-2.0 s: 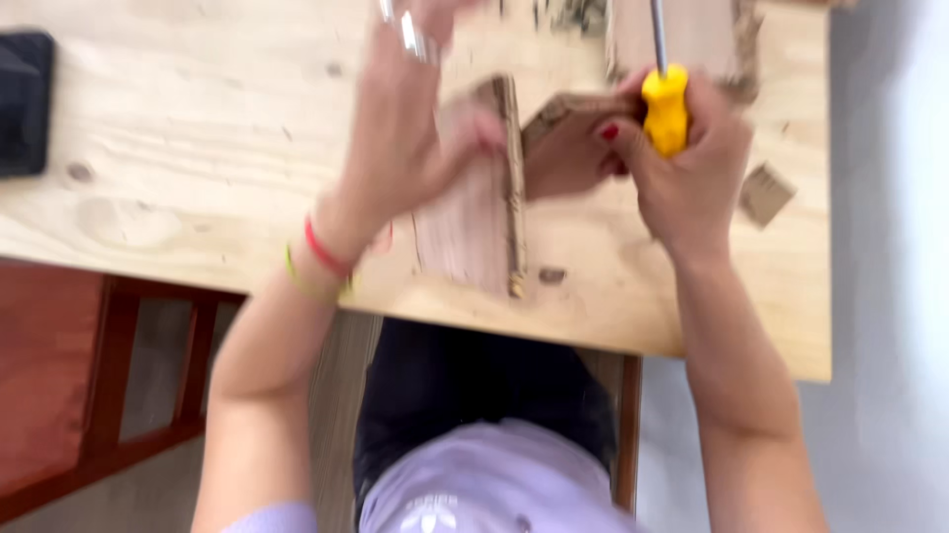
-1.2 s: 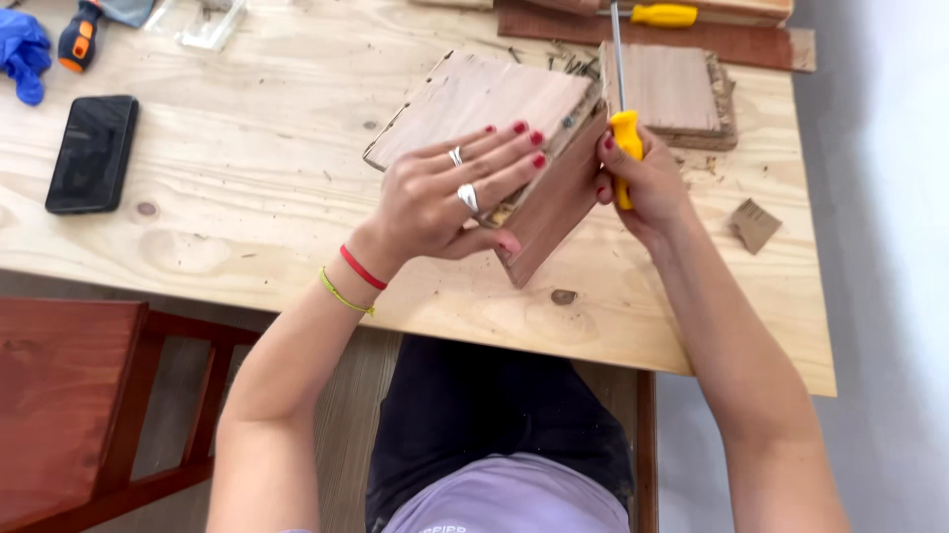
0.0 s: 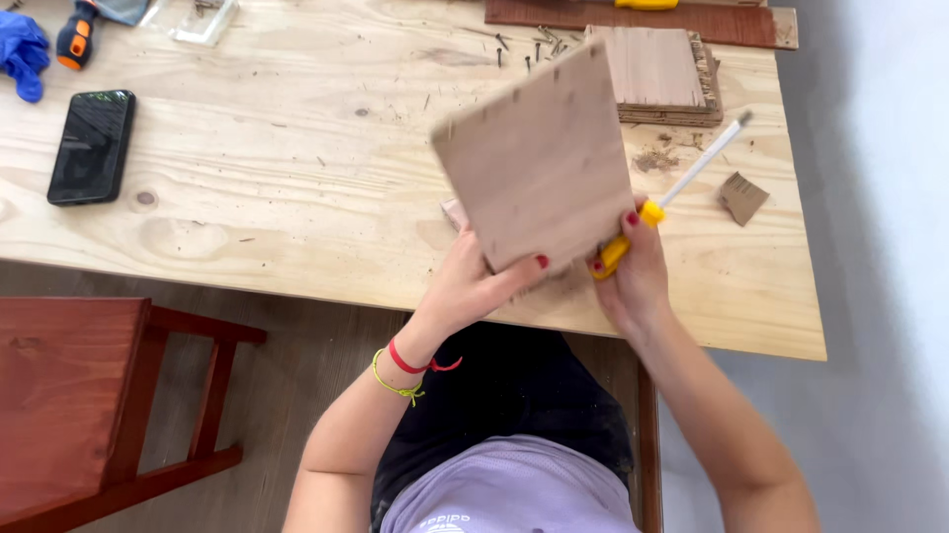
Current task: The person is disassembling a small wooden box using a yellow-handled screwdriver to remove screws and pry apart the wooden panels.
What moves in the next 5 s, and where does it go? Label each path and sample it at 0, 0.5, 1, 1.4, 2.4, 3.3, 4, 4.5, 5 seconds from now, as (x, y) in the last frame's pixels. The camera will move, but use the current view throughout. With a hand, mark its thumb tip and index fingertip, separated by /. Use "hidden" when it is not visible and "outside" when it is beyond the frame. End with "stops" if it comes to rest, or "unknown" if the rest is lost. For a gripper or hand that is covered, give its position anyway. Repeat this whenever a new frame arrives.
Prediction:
joined plywood box panels: (534, 175) (546, 258) (546, 258) (550, 255) (546, 250) (494, 132) (517, 95) (503, 120) (509, 194)
yellow-handled screwdriver: (655, 210) (685, 353) (618, 394) (612, 393) (598, 384) (683, 225) (668, 67) (605, 32) (543, 57)
left hand: (545, 269)/(549, 241) (539, 317)/(518, 316) (535, 320)/(540, 298) (537, 319)/(533, 309) (532, 317)/(533, 300) (478, 185)/(478, 139) (472, 121)/(479, 123) (357, 52)/(345, 44) (467, 58)/(488, 136)
right hand: (628, 215)/(626, 213) (674, 382)/(692, 353) (633, 412)/(620, 386) (631, 407)/(605, 396) (618, 386)/(600, 401) (604, 257)/(656, 249) (574, 117)/(628, 101) (537, 91)/(586, 76) (506, 88)/(544, 79)

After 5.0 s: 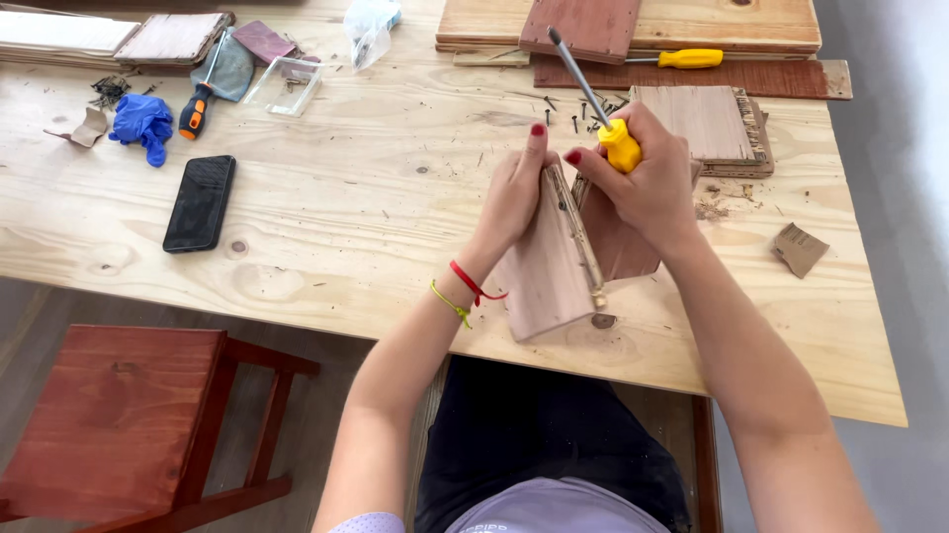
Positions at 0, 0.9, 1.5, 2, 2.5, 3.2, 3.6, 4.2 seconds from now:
joined plywood box panels: (571, 244) (547, 251) (542, 239) (568, 211) (552, 217) (599, 242) (617, 255) (619, 259)
yellow-handled screwdriver: (605, 121) (549, 192) (605, 227) (599, 188) (588, 195) (641, 123) (629, 132) (642, 136)
left hand: (534, 125)/(550, 190) (529, 129)/(523, 184) (585, 141)/(569, 150) (575, 286)/(573, 152) (551, 281)/(572, 149) (554, 325)/(577, 164) (594, 314)/(602, 165) (602, 319)/(594, 165)
right hand: (570, 149)/(606, 140) (549, 179)/(575, 167) (618, 200)/(626, 210) (606, 177)/(618, 177) (603, 180)/(610, 178) (614, 166)/(635, 149) (604, 144)/(626, 163) (623, 143)/(644, 173)

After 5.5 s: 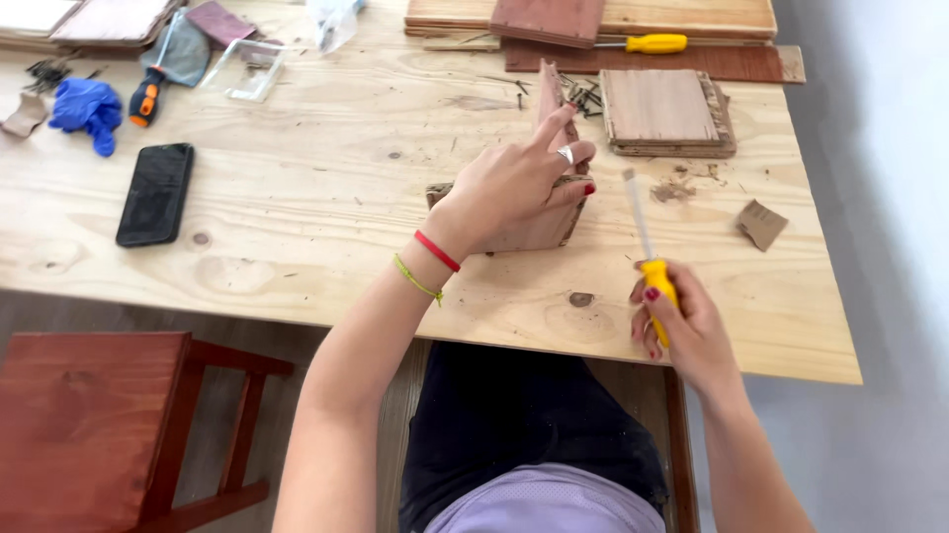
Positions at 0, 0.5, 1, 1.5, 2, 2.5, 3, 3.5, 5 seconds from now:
joined plywood box panels: (534, 200) (537, 185) (535, 226) (537, 230) (535, 233) (535, 229) (555, 206) (572, 173) (620, 113)
yellow-handled screwdriver: (652, 269) (625, 299) (631, 298) (649, 288) (627, 277) (696, 276) (655, 217) (674, 169) (685, 159)
left hand: (590, 189)/(583, 157) (593, 187)/(588, 148) (592, 188)/(577, 188) (558, 205)/(567, 213) (554, 213)/(577, 210) (581, 183)/(566, 187) (554, 157)/(561, 102) (535, 155)/(522, 103) (569, 153)/(508, 145)
right hand: (650, 287)/(640, 274) (636, 305)/(603, 301) (640, 302)/(611, 309) (639, 308)/(652, 267) (646, 312)/(636, 276) (674, 278)/(680, 271) (647, 183)/(643, 195) (629, 168)/(667, 162) (647, 146)/(676, 117)

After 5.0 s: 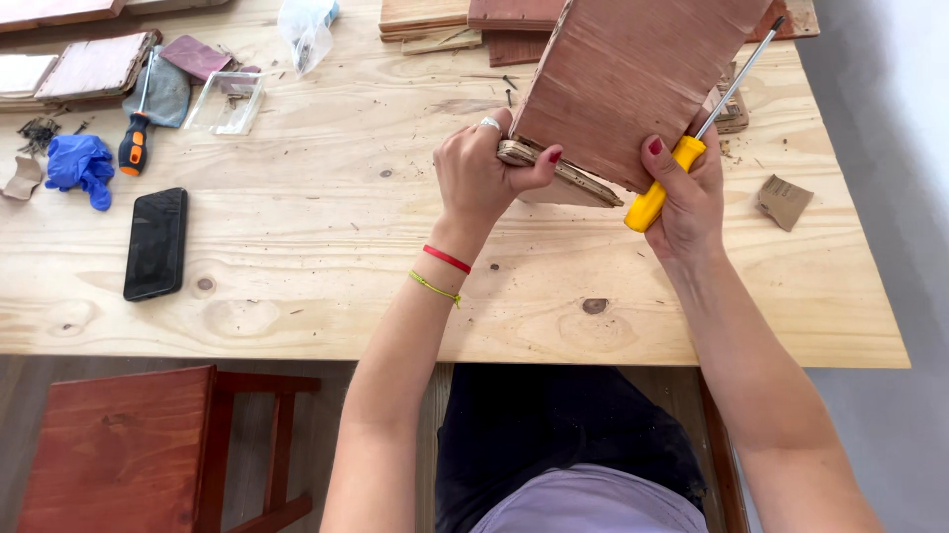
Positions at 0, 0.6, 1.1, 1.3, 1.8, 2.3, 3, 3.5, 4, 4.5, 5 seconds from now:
joined plywood box panels: (615, 104) (602, 113) (618, 138) (619, 140) (600, 144) (560, 182) (591, 185) (595, 206) (619, 215) (594, 204) (604, 131)
yellow-handled screwdriver: (692, 144) (689, 143) (702, 146) (701, 155) (704, 148) (720, 150) (683, 139) (647, 132) (674, 30) (656, 107) (698, 145)
left hand: (564, 155)/(498, 154) (576, 134)/(521, 118) (522, 112)/(518, 157) (500, 104)/(526, 142) (512, 112)/(530, 175) (501, 162)/(492, 188) (574, 263)/(541, 236) (585, 284)/(553, 220) (587, 319)/(570, 245) (579, 244)/(521, 168) (522, 178)/(490, 138)
right hand: (649, 135)/(679, 98) (660, 129)/(665, 104) (691, 101)/(675, 93) (702, 100)/(684, 87) (702, 115)/(722, 92) (679, 142)/(717, 113) (653, 113)/(664, 91) (710, 74)/(655, 86) (703, 57)/(650, 97) (680, 7)/(656, 50) (772, 65)/(712, 102)

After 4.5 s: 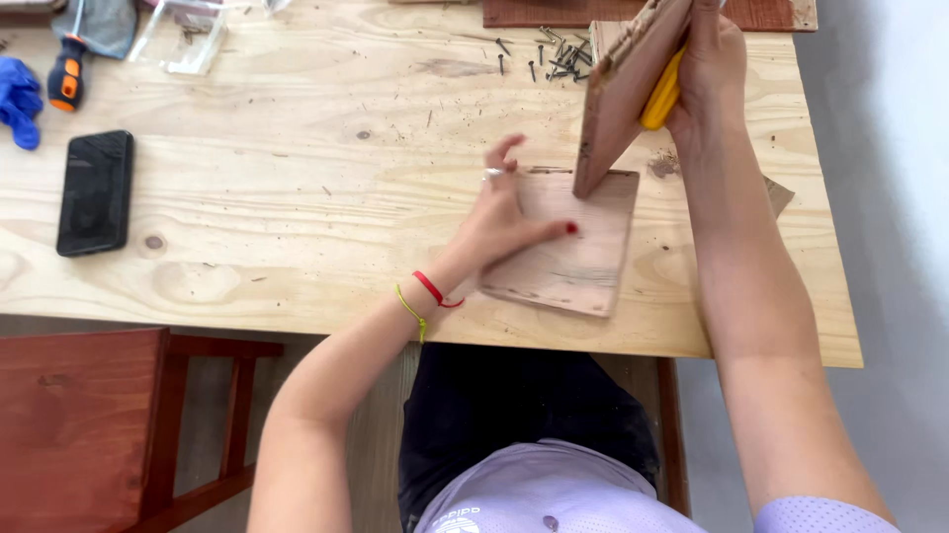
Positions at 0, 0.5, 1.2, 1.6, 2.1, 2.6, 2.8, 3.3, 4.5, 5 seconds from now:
joined plywood box panels: (593, 185) (616, 107) (595, 158) (586, 163) (515, 175) (512, 217) (517, 220) (516, 160) (515, 186) (505, 155)
yellow-handled screwdriver: (667, 86) (703, 130) (757, 195) (712, 201) (637, 175) (612, 155) (654, 149) (666, 218) (647, 246) (629, 255)
left hand: (574, 226)/(519, 139) (522, 150)/(490, 103) (529, 174)/(530, 176) (515, 170)/(530, 167) (547, 246)/(490, 177) (481, 159)/(465, 125) (490, 163)/(480, 121) (584, 201)/(556, 145) (549, 200)/(556, 135) (555, 193)/(557, 108)
right hand: outside/(673, 23) (803, 51)/(729, 86) (760, 197)/(739, 166) (660, 186)/(715, 215) (588, 172)/(569, 143) (574, 167)/(550, 145) (606, 174)/(602, 128) (617, 211)/(618, 187) (630, 254)/(624, 217) (631, 265)/(613, 220)

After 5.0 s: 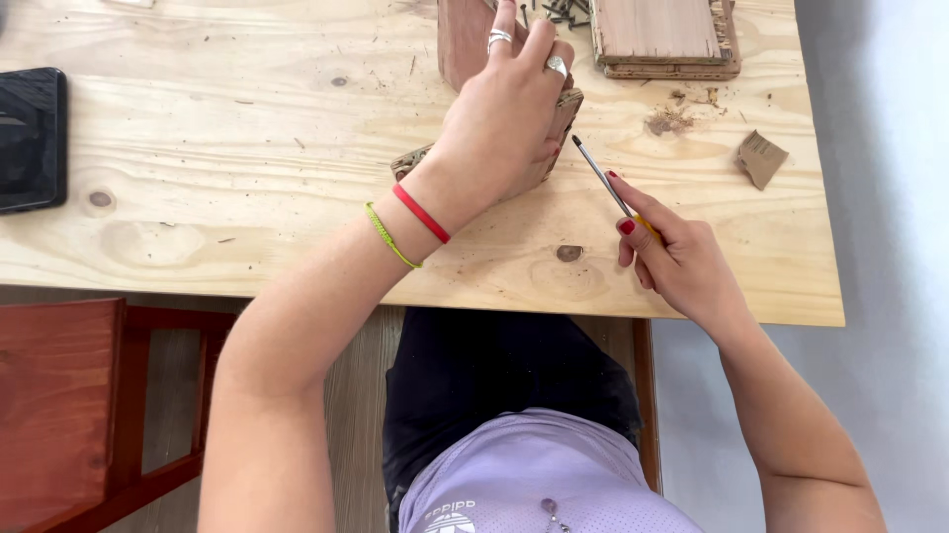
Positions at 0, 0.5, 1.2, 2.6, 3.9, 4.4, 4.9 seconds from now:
joined plywood box panels: (497, 104) (502, 107) (506, 142) (504, 85) stops
yellow-handled screwdriver: (630, 212) (638, 223) (651, 179) (642, 131) (659, 129) stops
yellow-handled screwdriver: hidden hidden hidden hidden (672, 222) (655, 220) (653, 221)
left hand: (550, 148)/(556, 50) (556, 130)/(561, 89) (547, 134)/(543, 121) (558, 150)/(578, 61) (546, 117)/(581, 50) (542, 121)/(581, 50) (540, 121)/(581, 50)
right hand: (629, 224)/(611, 177) (634, 212)/(611, 176) (652, 185)/(657, 177) (626, 141)/(625, 123) (679, 232)/(661, 227) (667, 230)/(640, 229) (664, 233)/(639, 231)

